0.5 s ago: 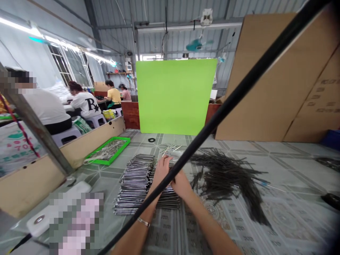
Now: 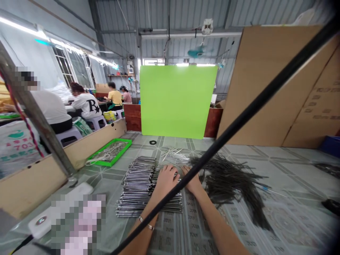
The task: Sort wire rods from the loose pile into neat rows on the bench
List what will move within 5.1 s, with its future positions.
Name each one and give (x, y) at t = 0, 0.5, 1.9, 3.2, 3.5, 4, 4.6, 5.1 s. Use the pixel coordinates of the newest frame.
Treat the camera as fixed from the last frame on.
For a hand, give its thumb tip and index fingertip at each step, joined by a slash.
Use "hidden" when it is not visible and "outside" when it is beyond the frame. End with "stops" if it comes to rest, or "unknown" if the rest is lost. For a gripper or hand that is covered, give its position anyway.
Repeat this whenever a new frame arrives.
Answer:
right hand: (184, 174)/(179, 169) (184, 169)/(184, 168) (188, 185)/(192, 185) (197, 163)/(198, 163) (193, 163)/(195, 162) stops

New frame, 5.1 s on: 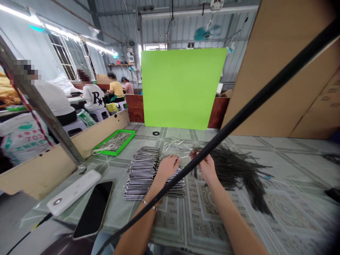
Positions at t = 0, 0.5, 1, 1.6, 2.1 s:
left hand: (180, 159)/(178, 162) (177, 155)/(178, 148) (169, 156)/(169, 154) (175, 150)/(179, 147) (149, 160)/(151, 155)
right hand: (197, 153)/(198, 152) (181, 162)/(181, 160) (193, 152)/(184, 155) (216, 150)/(200, 145) (201, 153)/(198, 150)

